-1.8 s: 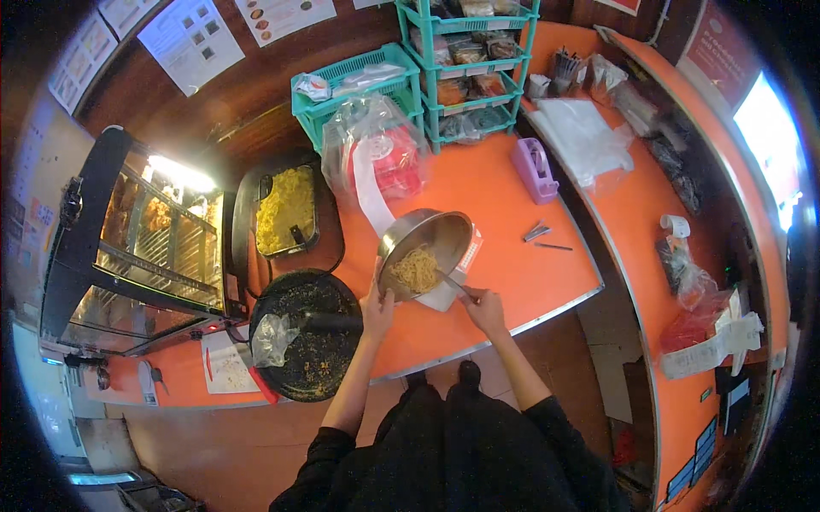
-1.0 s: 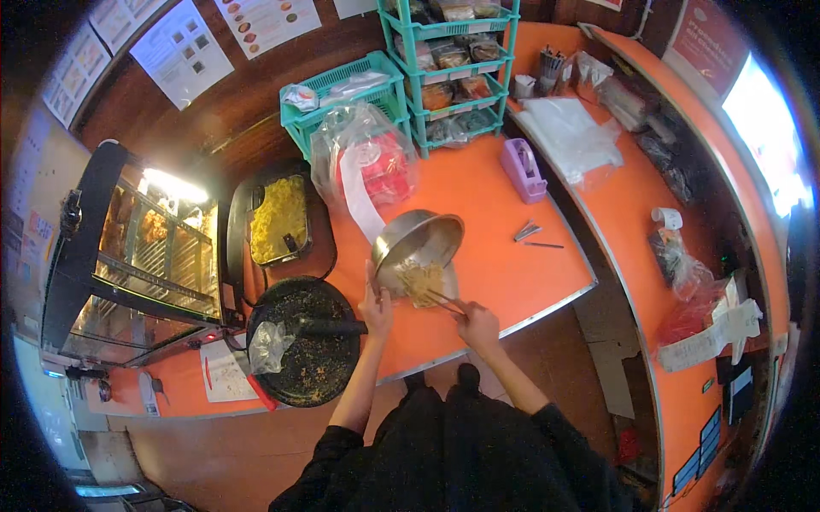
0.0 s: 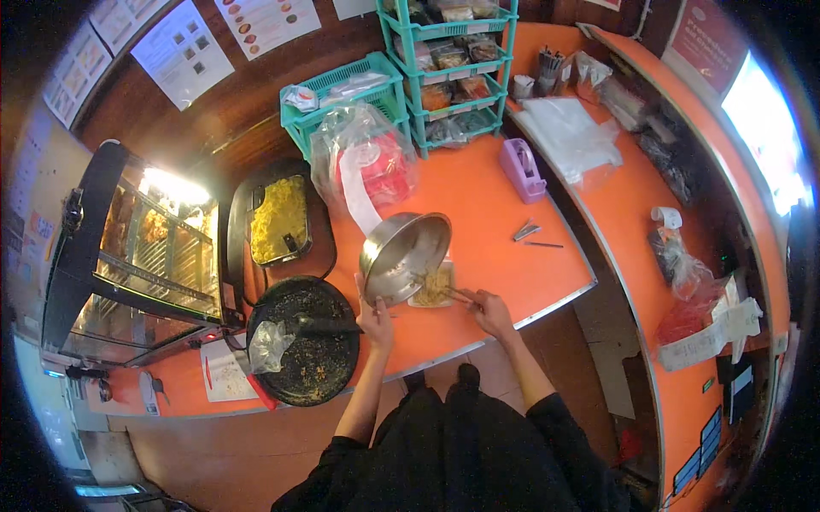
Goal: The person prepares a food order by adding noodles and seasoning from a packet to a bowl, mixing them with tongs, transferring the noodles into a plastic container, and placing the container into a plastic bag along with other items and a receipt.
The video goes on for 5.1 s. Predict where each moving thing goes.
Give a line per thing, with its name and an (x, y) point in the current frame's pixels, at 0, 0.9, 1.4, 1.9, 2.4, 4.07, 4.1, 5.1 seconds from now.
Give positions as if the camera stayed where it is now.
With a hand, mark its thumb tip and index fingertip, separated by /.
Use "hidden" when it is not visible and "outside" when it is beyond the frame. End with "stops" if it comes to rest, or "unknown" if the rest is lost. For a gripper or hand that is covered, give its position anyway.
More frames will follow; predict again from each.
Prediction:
stainless steel mixing bowl: (404, 259) (408, 248) (419, 255) (383, 251) (290, 315) (275, 361) stops
metal tongs: (455, 294) (468, 299) (427, 274) (461, 299) (461, 289) (300, 348) stops
small white takeaway box: (434, 287) (434, 287) (434, 287) (434, 287) (434, 287) (448, 284) (446, 285) (457, 278)
left hand: (378, 296)/(354, 276) (377, 286)/(353, 268) (393, 297)/(372, 278) (376, 298)/(343, 282) (303, 365)/(289, 359) (420, 281)/(421, 288) (416, 272)/(422, 282) (477, 293)/(445, 269)
right hand: (474, 302)/(466, 287) (480, 307)/(475, 292) (443, 269)/(449, 264) (473, 314)/(471, 297) (494, 294)/(486, 281) (449, 283)/(452, 275) (445, 275)/(448, 272) (532, 180)/(544, 175)

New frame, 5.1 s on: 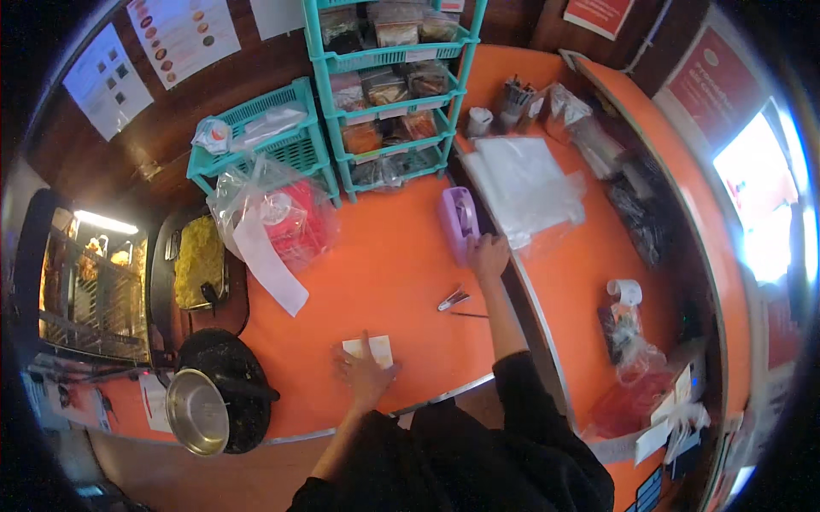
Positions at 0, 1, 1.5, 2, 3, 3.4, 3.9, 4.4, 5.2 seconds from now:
small white takeaway box: (368, 353) (399, 352) (266, 345) (276, 205) (259, 202) (251, 201) (239, 201) (269, 259) hidden
clear plastic bag with red boxes: (278, 218) (278, 218) (271, 219) (294, 222) (265, 217) (254, 216) (250, 211) (281, 251) (339, 309)
long white paper receipt: (268, 262) (268, 262) (268, 262) (315, 273) (294, 206) (316, 165) (294, 169) (338, 209) (328, 324)
left hand: (395, 361)/(362, 333) (407, 361)/(382, 310) (300, 340)/(261, 275) (295, 201)/(256, 183) (317, 192)/(298, 184) (195, 231)/(195, 209) (203, 181)/(203, 168) (184, 201)/(233, 177) (354, 251)/(317, 251)
right hand: (474, 238)/(490, 231) (390, 341)/(400, 342) (290, 205)/(282, 183) (343, 218)/(339, 197) (309, 152)/(285, 145) (360, 91)/(326, 76) (317, 93)/(288, 80) (391, 100)/(328, 94) (307, 311)/(312, 265)

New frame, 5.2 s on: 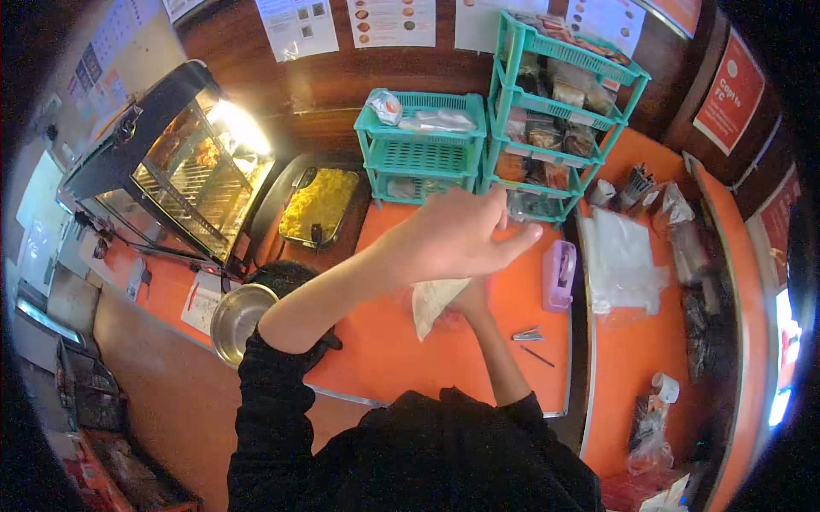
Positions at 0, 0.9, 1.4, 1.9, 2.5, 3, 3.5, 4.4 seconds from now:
small white takeaway box: hidden hidden (458, 287) (437, 264) (382, 206) (410, 290) (442, 285) (439, 283)
clear plastic bag with red boxes: (451, 292) (436, 282) (457, 290) (408, 244) (441, 244) (415, 296) (441, 282) (445, 294)
long white paper receipt: (434, 301) (427, 283) (421, 336) (386, 199) (457, 121) (402, 247) (438, 236) (468, 243)
left hand: (521, 237)/(482, 229) (418, 302)/(431, 286) (432, 282)/(433, 267) (338, 91)/(358, 101) (368, 147)/(364, 135) (394, 274)/(388, 271) (437, 265)/(433, 267) (447, 261)/(437, 265)
right hand: (420, 283)/(438, 249) (458, 283)/(443, 255) (426, 268)/(428, 243) (504, 302)/(528, 284) (493, 257)/(462, 252) (607, 192)/(609, 189) (599, 185)/(605, 187) (461, 275)/(463, 269)

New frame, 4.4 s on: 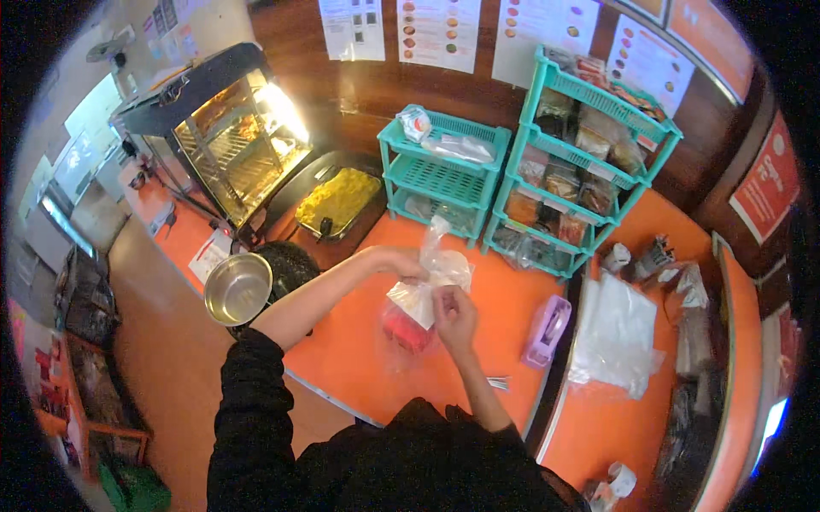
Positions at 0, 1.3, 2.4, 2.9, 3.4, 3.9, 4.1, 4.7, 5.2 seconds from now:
small white takeaway box: (414, 302) hidden (433, 305) (427, 293) (437, 300) (462, 358) (476, 408) hidden hidden
clear plastic bag with red boxes: (416, 314) hidden (438, 321) (430, 318) (424, 316) (454, 381) (464, 424) (460, 451) (459, 444)
long white paper receipt: (450, 270) hidden hidden hidden hidden (501, 388) (498, 439) (471, 441) (475, 458)
left hand: (428, 283)/(418, 285) (573, 362)/(572, 360) (522, 286)/(525, 291) (503, 256)/(509, 260) (446, 263)/(454, 267) (493, 318)/(491, 323) (507, 378)/(508, 385) (450, 398)/(468, 368) (502, 432)/(513, 439)
right hand: (435, 300)/(439, 295) (448, 274)/(452, 278) (430, 277)/(432, 271) (429, 275)/(432, 267) (465, 363)/(466, 369) (508, 457)/(514, 450) (520, 456)/(541, 442) (481, 459)/(493, 445) (464, 479)/(498, 473)

